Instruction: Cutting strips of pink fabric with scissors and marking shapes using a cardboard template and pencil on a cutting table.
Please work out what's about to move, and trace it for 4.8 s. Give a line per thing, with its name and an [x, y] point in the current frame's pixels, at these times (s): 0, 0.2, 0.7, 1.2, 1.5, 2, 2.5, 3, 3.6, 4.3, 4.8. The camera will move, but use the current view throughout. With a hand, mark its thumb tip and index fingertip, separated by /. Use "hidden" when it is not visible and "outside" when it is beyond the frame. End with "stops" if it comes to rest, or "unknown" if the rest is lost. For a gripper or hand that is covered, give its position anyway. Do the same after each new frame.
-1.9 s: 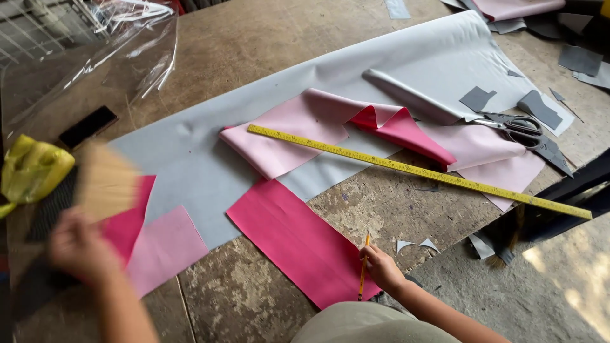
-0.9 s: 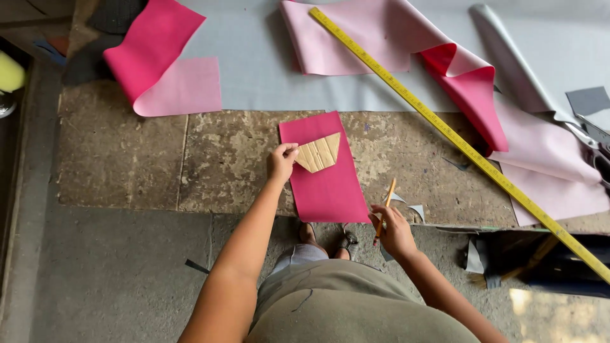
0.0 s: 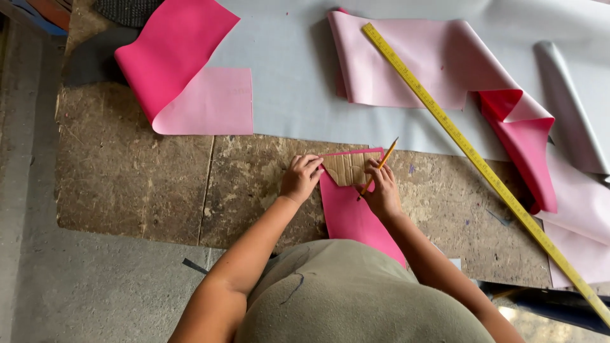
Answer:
cardboard template: [350, 168] [349, 166] [349, 163] [350, 162] [350, 161] [354, 163] [356, 160] [352, 162] [352, 158] [358, 156] [356, 160]
yellow pencil: [378, 169] [379, 168] [379, 165] [380, 162] [379, 162] [380, 160] [350, 174] [351, 186] [357, 186] [342, 177] [360, 192]
left hand: [322, 171]/[322, 161] [322, 169]/[322, 158] [324, 164]/[322, 156] [324, 162]/[322, 156] [324, 162]/[323, 156] [339, 156]/[343, 154] [347, 165]/[343, 156] [358, 158]/[346, 155] [358, 160]/[347, 153] [347, 163]/[350, 158] [350, 166]/[350, 160]
right hand: [354, 187]/[366, 172] [354, 184]/[365, 171] [357, 181]/[368, 169] [359, 179]/[368, 167] [359, 179]/[368, 166] [357, 176]/[368, 162] [338, 175]/[335, 169] [340, 181]/[336, 179] [347, 180]/[343, 180] [328, 169]/[328, 170] [348, 185]/[344, 184]

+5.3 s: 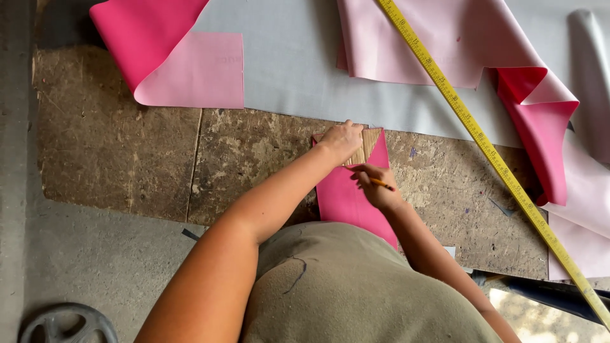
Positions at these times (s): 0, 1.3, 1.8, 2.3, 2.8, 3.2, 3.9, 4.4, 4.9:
cardboard template: [360, 147] [355, 142] [356, 143] [355, 145] [351, 147] [323, 156] [334, 179] [347, 153] [347, 149]
yellow pencil: [370, 179] [408, 140] [398, 139] [401, 123] [458, 195] [417, 196] [376, 198] [391, 163] [393, 164]
left hand: [358, 142]/[351, 145] [359, 145]/[363, 146] [359, 144]/[360, 146] [356, 144]/[359, 147] [337, 166]/[353, 131] [318, 172]/[313, 160] [307, 186]/[307, 170] [322, 170]/[325, 160] [321, 168]/[325, 159]
right hand: [362, 172]/[352, 170] [394, 135]/[389, 135] [384, 140]/[377, 146] [386, 124]/[380, 134] [433, 176]/[419, 171] [447, 290]/[457, 288] [357, 200]/[361, 185] [375, 165]/[374, 157] [375, 163]/[375, 156]

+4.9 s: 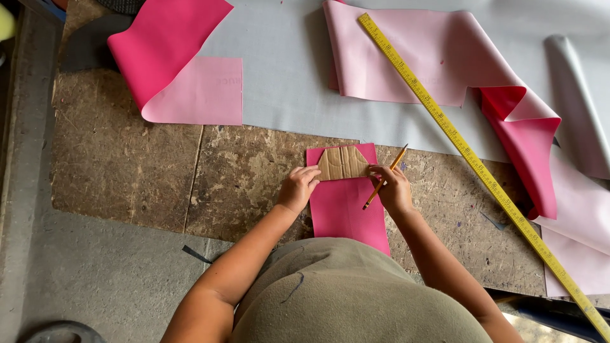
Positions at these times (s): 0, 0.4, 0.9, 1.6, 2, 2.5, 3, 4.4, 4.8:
yellow pencil: [386, 176] [387, 176] [385, 174] [385, 174] [386, 174] [386, 172] [395, 154] [380, 148] [390, 156]
left hand: [318, 182]/[321, 172] [318, 181]/[320, 172] [328, 179]/[332, 172] [350, 178]/[356, 168] [350, 178]/[357, 168] [349, 176]/[357, 168] [348, 172]/[354, 167] [345, 178]/[357, 164] [346, 180]/[357, 165]
right hand: [369, 175]/[368, 168] [371, 175]/[371, 167] [372, 175]/[371, 168] [370, 175]/[370, 167] [369, 174]/[370, 166] [370, 174]/[370, 166] [379, 146]/[374, 145] [369, 148]/[373, 157] [371, 154]/[373, 162]

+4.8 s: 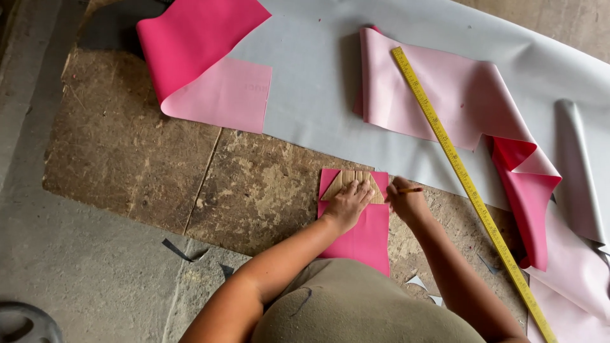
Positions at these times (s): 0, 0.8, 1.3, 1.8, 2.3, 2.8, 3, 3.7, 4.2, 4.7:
cardboard template: [353, 184] [331, 192] [340, 186] [339, 185] [366, 186] [381, 238] [386, 237] [386, 224] [363, 203] [352, 192]
yellow pencil: [405, 191] [337, 181] [355, 164] [347, 163] [410, 166] [394, 251] [397, 257] [391, 253] [374, 226] [379, 211]
flat dark pink fabric rectangle: [358, 227] [358, 227] [358, 227] [358, 227] [358, 227] [358, 227] [358, 227] [353, 211] [345, 204] [345, 204]
left hand: [354, 206]/[367, 193] [350, 208]/[355, 205] [355, 207]/[365, 200] [356, 203]/[366, 196] [357, 195]/[367, 175] [381, 239]/[377, 235] [365, 224]/[363, 225] [350, 151]/[352, 149] [318, 177]/[323, 171] [332, 192]/[333, 174]
right hand: [387, 187]/[386, 194] [331, 179]/[333, 184] [342, 165]/[344, 167] [338, 166]/[342, 167] [391, 148]/[385, 151] [366, 248]/[392, 235] [379, 253]/[400, 241] [366, 251]/[394, 244] [355, 228]/[374, 214] [361, 214]/[373, 197]

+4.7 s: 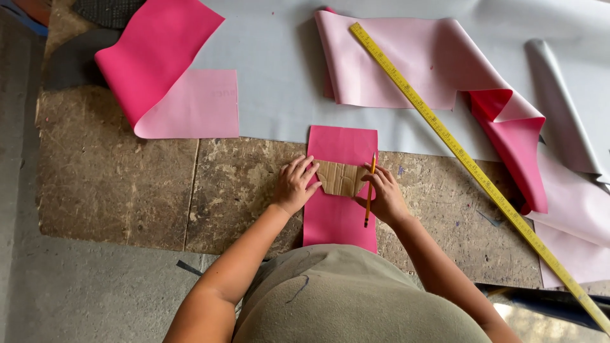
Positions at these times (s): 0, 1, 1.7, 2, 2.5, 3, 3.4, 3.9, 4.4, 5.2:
cardboard template: [340, 178] [338, 174] [338, 173] [340, 173] [348, 168] [354, 166] [354, 166] [353, 167] [352, 172] [347, 175]
yellow pencil: [370, 191] [366, 184] [365, 183] [366, 181] [345, 198] [333, 183] [329, 178] [331, 183] [353, 201] [385, 196]
left hand: [322, 182]/[318, 164] [323, 180]/[317, 162] [319, 168]/[316, 162] [341, 169]/[335, 165] [351, 164]/[336, 164] [349, 168]/[334, 168] [348, 170]/[334, 167] [343, 172]/[332, 168] [347, 167]/[342, 167] [347, 168]/[344, 172]
right hand: [354, 197]/[362, 178] [352, 190]/[357, 173] [352, 189]/[356, 172] [352, 188]/[356, 169] [332, 190]/[328, 182] [318, 176]/[320, 173] [316, 172]/[318, 171] [319, 176]/[321, 177] [339, 194]/[336, 196] [374, 191]/[370, 195]

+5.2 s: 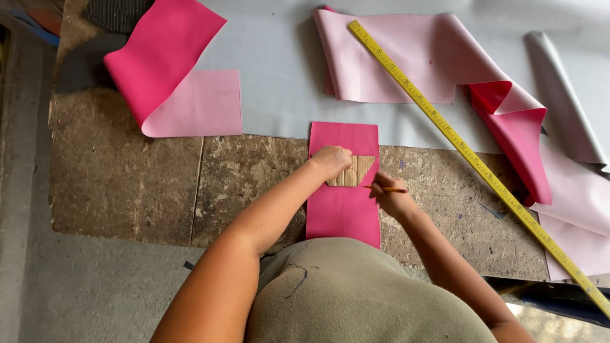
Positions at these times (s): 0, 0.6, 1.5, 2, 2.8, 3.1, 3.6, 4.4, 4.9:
cardboard template: [349, 171] [349, 171] [348, 170] [347, 173] [340, 182] [339, 184] [313, 201] [341, 174] [340, 174]
yellow pencil: [386, 189] [400, 166] [391, 163] [386, 173] [399, 219] [362, 192] [339, 217] [375, 197] [373, 194]
left hand: [349, 164]/[345, 168] [364, 169]/[357, 168] [362, 169]/[354, 170] [363, 169]/[353, 169] [340, 214]/[340, 194] [334, 241]/[328, 233] [292, 211]/[301, 205] [310, 187]/[314, 183] [311, 185]/[315, 183]
right hand: [375, 185]/[371, 189] [387, 160]/[383, 161] [379, 162]/[376, 169] [377, 164]/[378, 169] [385, 205]/[383, 201] [338, 197]/[358, 183] [322, 227]/[328, 209] [360, 199]/[369, 186] [365, 190]/[367, 186]

